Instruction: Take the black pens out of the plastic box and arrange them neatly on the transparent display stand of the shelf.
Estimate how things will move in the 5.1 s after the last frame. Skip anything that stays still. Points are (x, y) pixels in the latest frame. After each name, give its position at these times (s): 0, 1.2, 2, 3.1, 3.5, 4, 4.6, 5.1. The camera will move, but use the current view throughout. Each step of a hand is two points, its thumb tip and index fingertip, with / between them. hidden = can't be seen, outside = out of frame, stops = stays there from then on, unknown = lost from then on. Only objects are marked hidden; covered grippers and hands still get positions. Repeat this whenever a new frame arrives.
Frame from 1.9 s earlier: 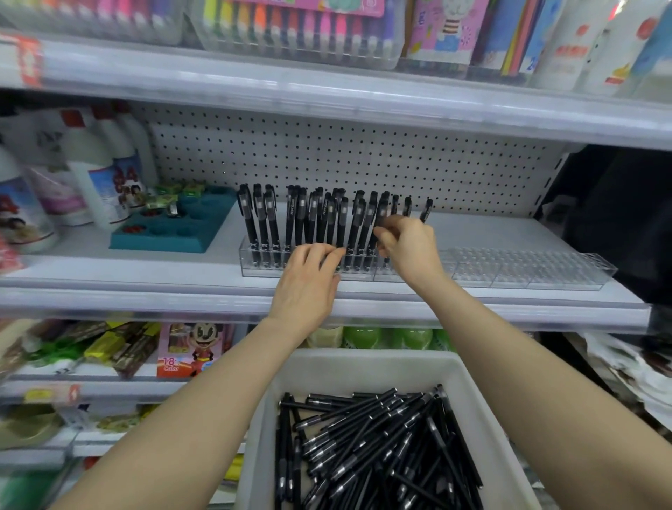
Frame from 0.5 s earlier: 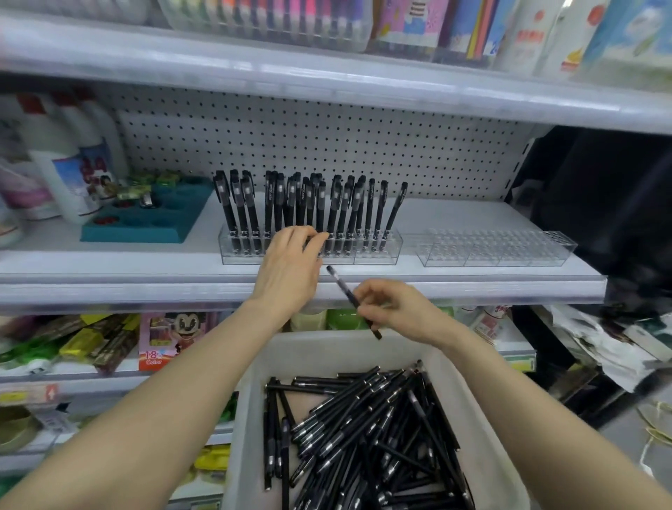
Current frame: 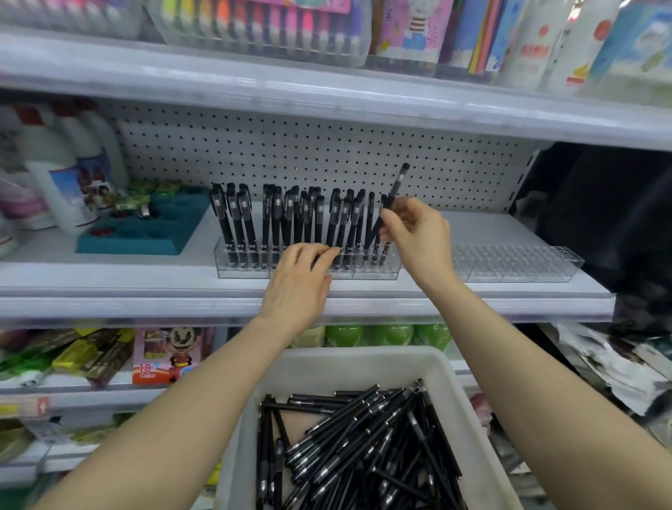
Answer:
black pen: (386, 206) (359, 232) hidden hidden hidden hidden hidden hidden
black pen: hidden hidden (349, 403) (381, 325) (400, 211) (386, 206) (378, 229) hidden
left hand: (327, 276)/(329, 247) (325, 277)/(330, 248) (326, 295)/(339, 265) (360, 286)/(353, 255) (322, 279)/(317, 251) stops
right hand: (386, 210)/(387, 213) (370, 250)/(367, 240) (345, 409)/(347, 404) (382, 329)/(380, 327) (399, 217)/(397, 220) (385, 207)/(385, 215) (373, 232)/(377, 242) (350, 335)/(345, 332)

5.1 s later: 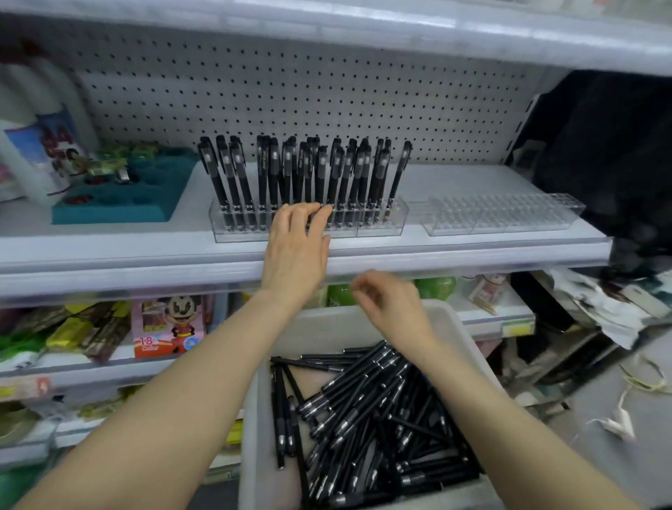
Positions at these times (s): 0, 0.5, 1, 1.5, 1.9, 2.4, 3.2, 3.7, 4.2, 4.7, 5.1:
black pen: (308, 364) (309, 367) (326, 313) (381, 226) (418, 156) (393, 180) (390, 183) (390, 183) (390, 183) hidden hidden
black pen: hidden hidden hidden hidden hidden hidden hidden (338, 375) (340, 375) (418, 198) (414, 160)
left hand: (323, 237)/(318, 206) (323, 238)/(319, 208) (325, 230)/(331, 216) (367, 246)/(365, 256) (327, 231)/(324, 203) (318, 231)/(322, 205) (319, 230)/(321, 203) (321, 233)/(321, 205) (322, 233)/(323, 204) (339, 235)/(340, 206) (337, 235)/(339, 205)
right hand: (358, 293)/(354, 290) (333, 372)/(328, 362) (345, 324)/(345, 321) (374, 236)/(382, 230) (419, 154)/(415, 165) (393, 180)/(393, 185) (354, 335)/(351, 336) (349, 374)/(345, 371) (359, 373)/(354, 365) (415, 205)/(415, 205) (415, 163)/(415, 165)

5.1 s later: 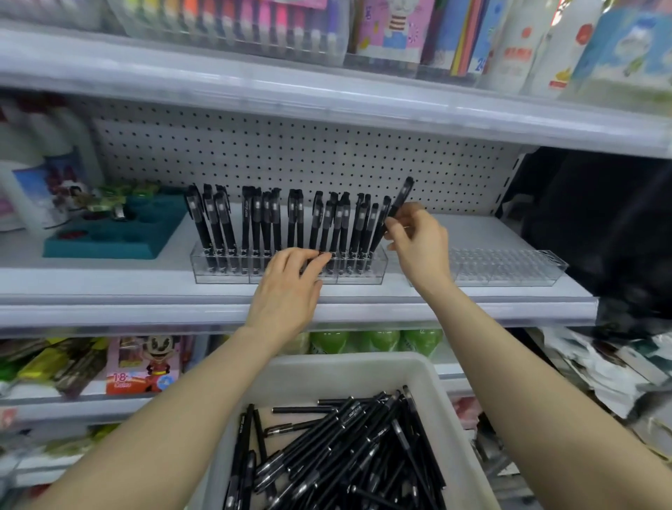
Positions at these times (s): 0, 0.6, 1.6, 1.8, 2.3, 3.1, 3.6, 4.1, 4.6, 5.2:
black pen: (391, 216) (380, 234) (379, 236) (379, 236) (379, 236) hidden hidden hidden hidden hidden
black pen: (310, 409) (310, 409) (309, 412) (303, 383) (326, 342) (215, 208) (202, 222) (198, 228) (195, 236) hidden
left hand: (316, 282)/(319, 252) (317, 282)/(321, 252) (278, 296)/(286, 265) (307, 362)/(310, 353) (302, 361)/(304, 365) (202, 271)/(199, 250) (200, 268)/(195, 255) (198, 270)/(193, 254) (235, 304)/(239, 285) (288, 422)/(297, 407)
right hand: (393, 217)/(393, 219) (381, 241)/(383, 243) (310, 408)/(309, 404) (309, 384)/(306, 378) (345, 337)/(345, 345) (226, 203)/(232, 204) (207, 216)/(213, 221) (202, 225)/(210, 236) (266, 299)/(266, 304) (331, 405)/(325, 404)

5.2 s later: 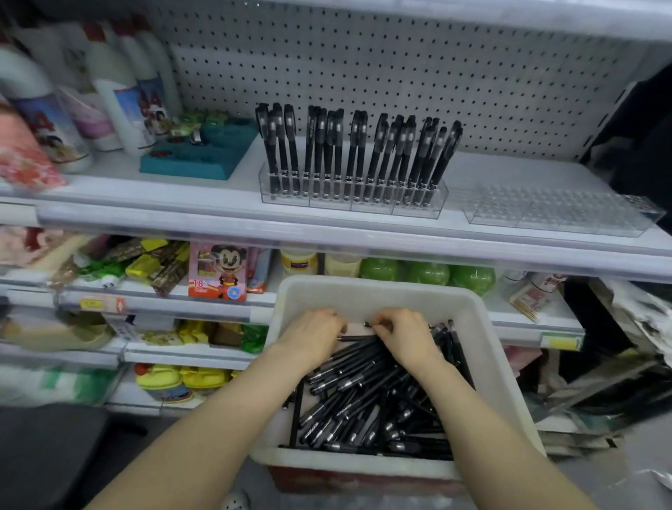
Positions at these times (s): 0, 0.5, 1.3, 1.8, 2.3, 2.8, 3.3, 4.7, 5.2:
black pen: (355, 339) (351, 332) (355, 179) (298, 127) (290, 156) hidden hidden hidden hidden
black pen: hidden hidden hidden hidden hidden (348, 345) (344, 322) (302, 158) hidden
left hand: (337, 333)/(346, 323) (327, 329)/(337, 317) (278, 186)/(253, 147) (283, 192)/(269, 159) stops
right hand: (377, 326)/(371, 325) (363, 332)/(359, 329) (349, 184)/(352, 178) (294, 124)/(298, 124) (286, 164)/(294, 163) (357, 349)/(347, 337) (347, 328)/(344, 321) (293, 161)/(304, 167) (350, 254)/(354, 273)

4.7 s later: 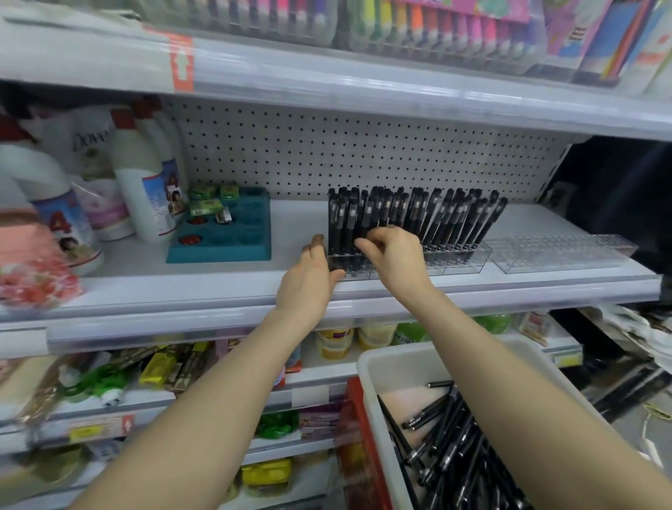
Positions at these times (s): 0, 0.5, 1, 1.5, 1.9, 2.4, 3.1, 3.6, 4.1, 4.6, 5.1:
black pen: hidden hidden (439, 406) (429, 266) (394, 207) (375, 229) hidden hidden hidden hidden hidden
black pen: hidden hidden hidden hidden hidden hidden (440, 413) (441, 411) (431, 373) (424, 233) (396, 218)
right hand: (358, 238)/(364, 241) (427, 322)/(434, 341) (433, 417)/(424, 405) (430, 256)/(433, 253) (396, 201)/(401, 195) (375, 229)/(379, 225) (433, 339)/(431, 340) (460, 406)/(444, 401) (441, 356)/(436, 365) (428, 220)/(430, 224) (390, 210)/(401, 198)

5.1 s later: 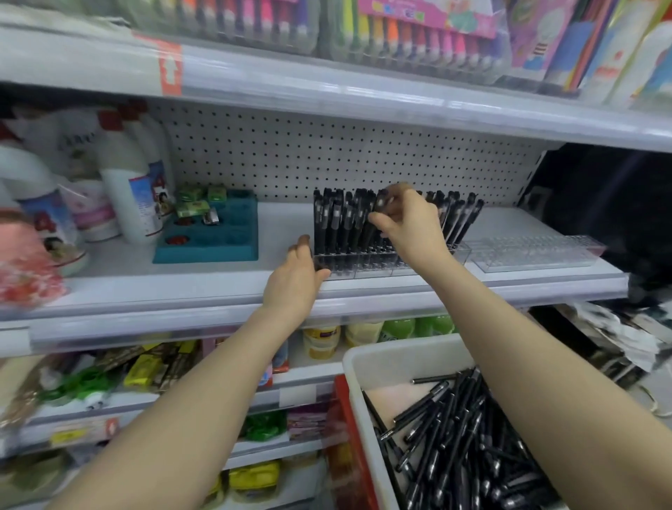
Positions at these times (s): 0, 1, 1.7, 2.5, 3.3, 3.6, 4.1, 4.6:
black pen: hidden hidden (423, 404) (435, 349) (417, 209) (381, 223) (383, 229) hidden
left hand: (328, 266)/(306, 235) (324, 279)/(326, 251) (417, 410)/(406, 399) (403, 352)/(410, 369) (338, 293)/(343, 253) (344, 284)/(346, 253) (345, 283)/(345, 252) (402, 377)/(410, 350)
right hand: (372, 211)/(383, 200) (420, 291)/(415, 291) (447, 382)/(440, 385) (447, 343)/(446, 337) (412, 214)/(413, 217) (377, 228)/(378, 230) (382, 242)/(383, 244) (424, 394)/(414, 392)

